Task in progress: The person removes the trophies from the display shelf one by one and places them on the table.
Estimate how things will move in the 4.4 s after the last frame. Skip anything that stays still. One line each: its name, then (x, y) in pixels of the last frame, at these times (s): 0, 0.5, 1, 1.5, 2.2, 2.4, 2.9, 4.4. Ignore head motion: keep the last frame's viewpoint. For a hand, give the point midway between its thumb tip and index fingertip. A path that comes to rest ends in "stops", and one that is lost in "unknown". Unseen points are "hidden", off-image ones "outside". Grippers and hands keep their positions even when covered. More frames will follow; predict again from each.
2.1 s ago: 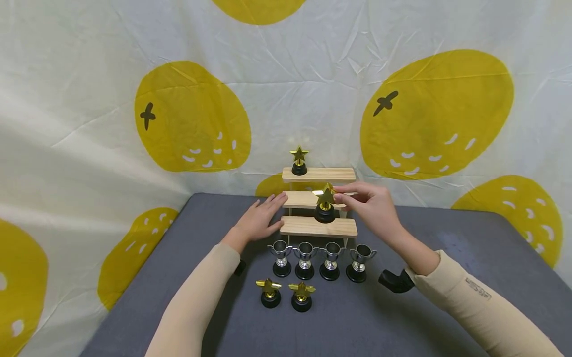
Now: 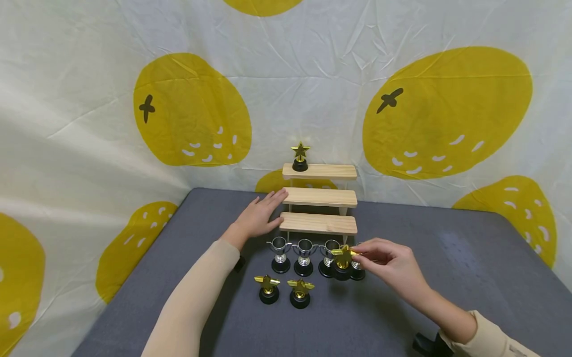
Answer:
gold star trophy with black base: (342, 263) (338, 279) (334, 286) (332, 291) stops
right hand: (358, 257) (353, 272) (347, 278) (344, 285) (342, 289) (342, 289) (344, 286) (350, 176)

